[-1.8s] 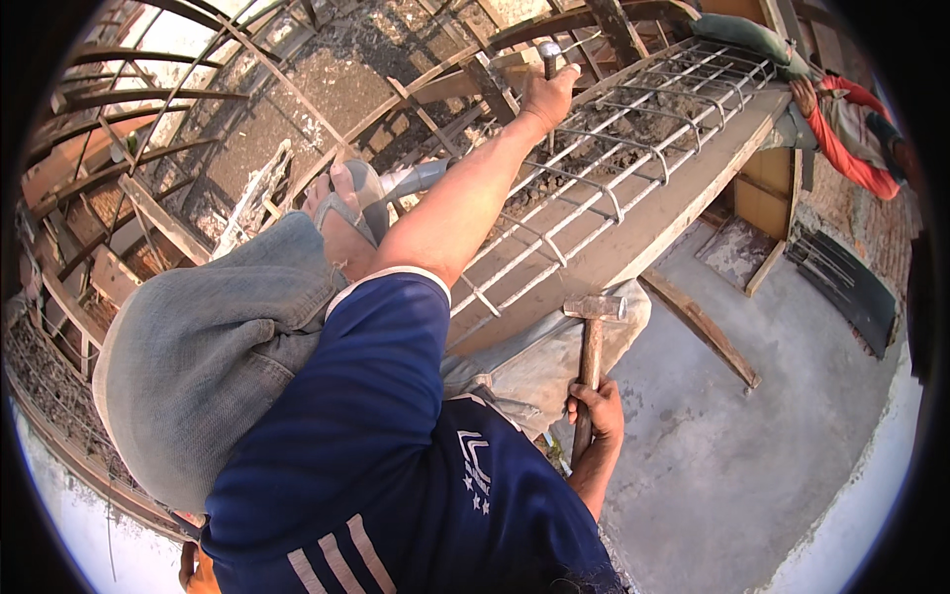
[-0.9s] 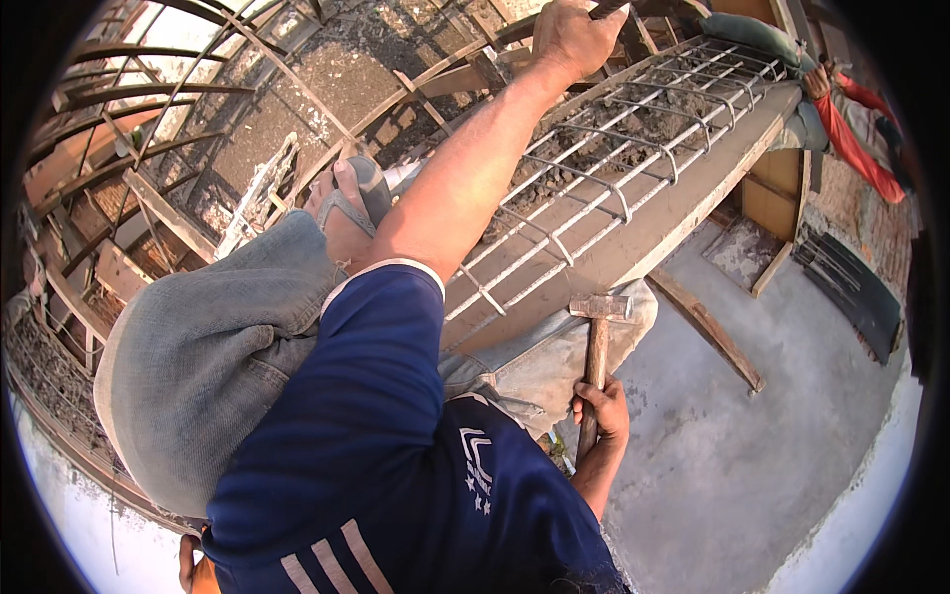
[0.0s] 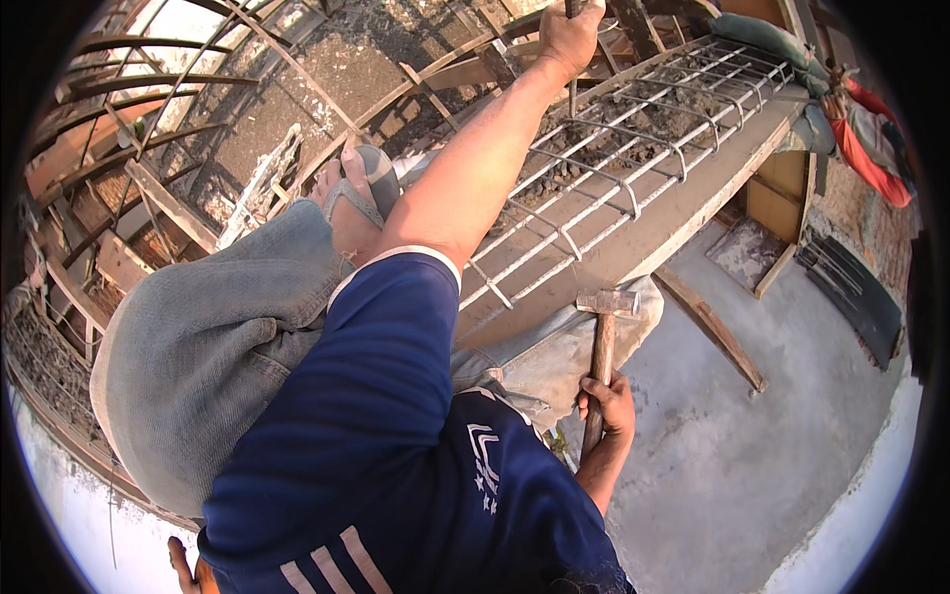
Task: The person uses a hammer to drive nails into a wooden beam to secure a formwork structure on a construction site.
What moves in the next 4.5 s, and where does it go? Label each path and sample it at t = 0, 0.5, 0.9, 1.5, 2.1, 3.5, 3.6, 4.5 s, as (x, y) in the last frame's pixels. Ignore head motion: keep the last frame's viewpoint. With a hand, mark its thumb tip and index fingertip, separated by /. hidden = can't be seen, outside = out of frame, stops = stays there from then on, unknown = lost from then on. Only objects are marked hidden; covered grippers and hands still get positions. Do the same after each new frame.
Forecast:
long steel chisel: (573, 45) (561, 62) (553, 61) (621, 75) (595, 64) (530, 73) (522, 74) (511, 93)
left hand: (589, 2)/(588, 23) outside/(592, 31) (568, 12)/(575, 39) (653, 53)/(629, 70) (630, 42)/(612, 56) (544, 3)/(540, 24) (541, 28)/(533, 42) (542, 18)/(530, 37)

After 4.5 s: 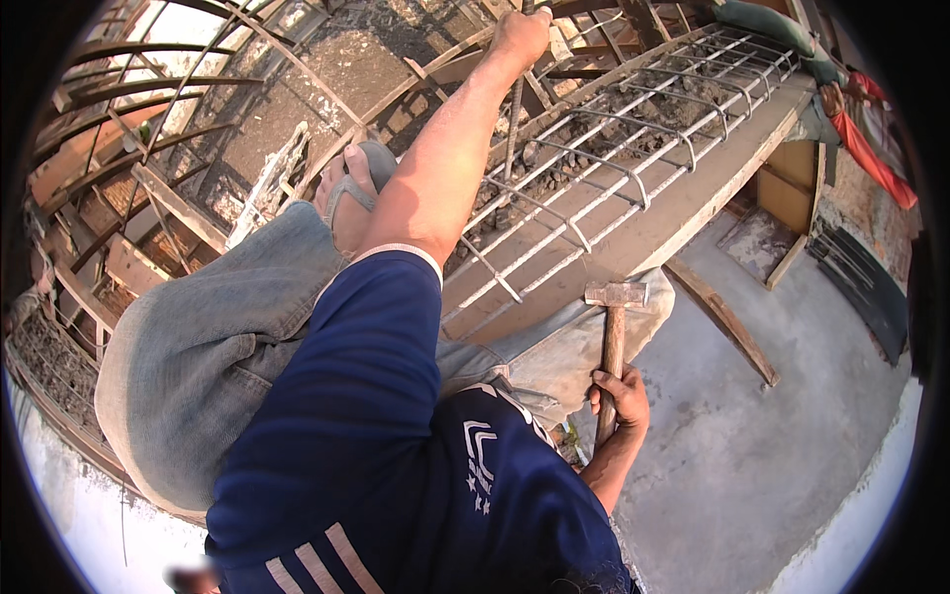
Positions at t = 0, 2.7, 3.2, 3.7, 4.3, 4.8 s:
wooden-handled club hammer: (613, 352) (842, 168) (777, 173) (744, 217) (719, 246) (691, 236)
long steel chisel: (518, 86) (673, 69) (678, 82) (678, 88) (705, 56) (657, 57)
left hand: (548, 10)/(536, 30) (716, 91)/(690, 85) (718, 96)/(690, 94) (710, 100)/(686, 91) (746, 68)/(713, 69) (738, 16)/(725, 8)
right hand: (597, 373)/(596, 376) (835, 197)/(832, 201) (793, 173)/(796, 177) unknown

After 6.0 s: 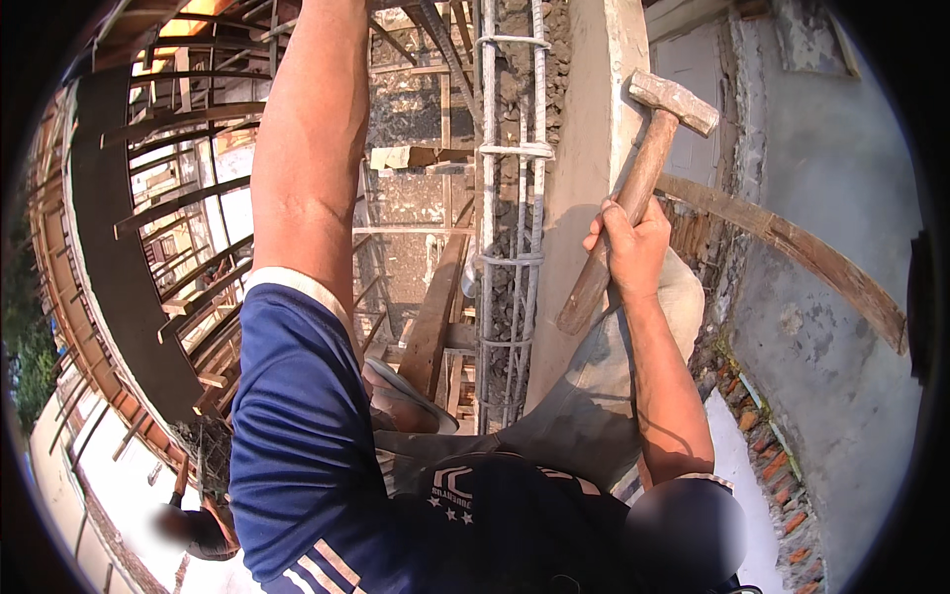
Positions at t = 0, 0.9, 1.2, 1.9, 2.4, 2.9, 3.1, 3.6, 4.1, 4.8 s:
wooden-handled club hammer: (635, 189) (651, 214) (740, 379) (676, 476) hidden (748, 568) hidden (770, 558) (644, 377) (630, 364)
long steel chisel: (442, 45) outside outside (693, 142) (678, 257) (671, 200) (685, 199) (667, 198) (625, 209) outside
right hand: (607, 200)/(607, 205) (634, 212)/(630, 208) (702, 399)/(714, 364) (642, 489)/(664, 465) unknown

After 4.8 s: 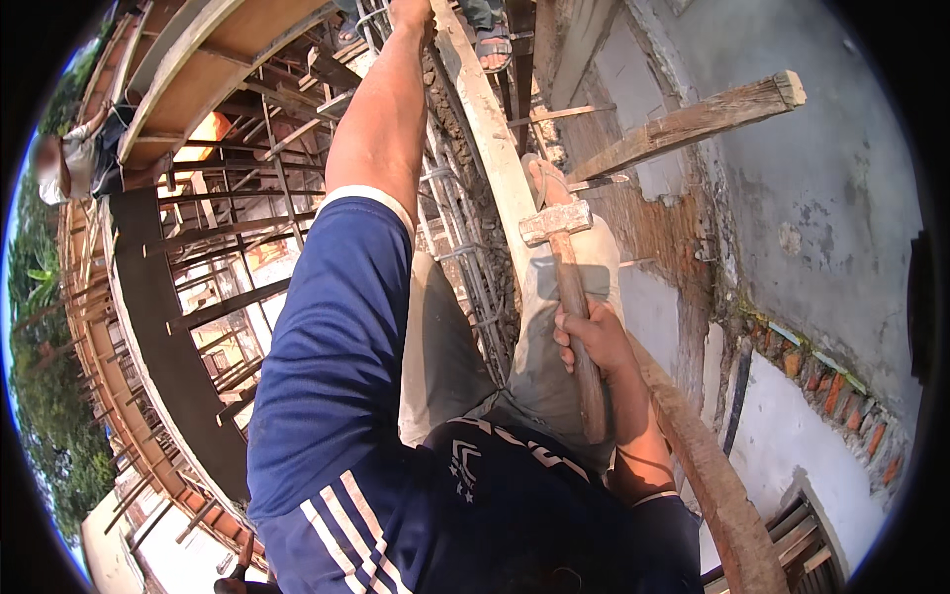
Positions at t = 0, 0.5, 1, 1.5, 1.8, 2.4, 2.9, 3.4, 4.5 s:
wooden-handled club hammer: (572, 301) (568, 294) (572, 296) (572, 301) (568, 300) (568, 294) (569, 295) (607, 324) hidden
long steel chisel: (436, 67) (441, 189) (472, 176) (465, 224) (463, 218) (464, 205) (445, 186) (459, 147) (509, 108)
left hand: outside/(424, 9) (446, 147)/(443, 183) (499, 152)/(495, 175) (487, 192)/(484, 214) (480, 183)/(478, 206) (487, 164)/(480, 185) (460, 148)/(463, 153) (493, 118)/(482, 145) (537, 95)/(526, 106)
right hand: (560, 317)/(561, 316) (553, 303)/(555, 303) (556, 298)/(558, 301) (556, 296)/(555, 303) (551, 302)/(551, 307) (554, 299)/(553, 307) (553, 296)/(549, 299) (585, 346)/(585, 331) unknown

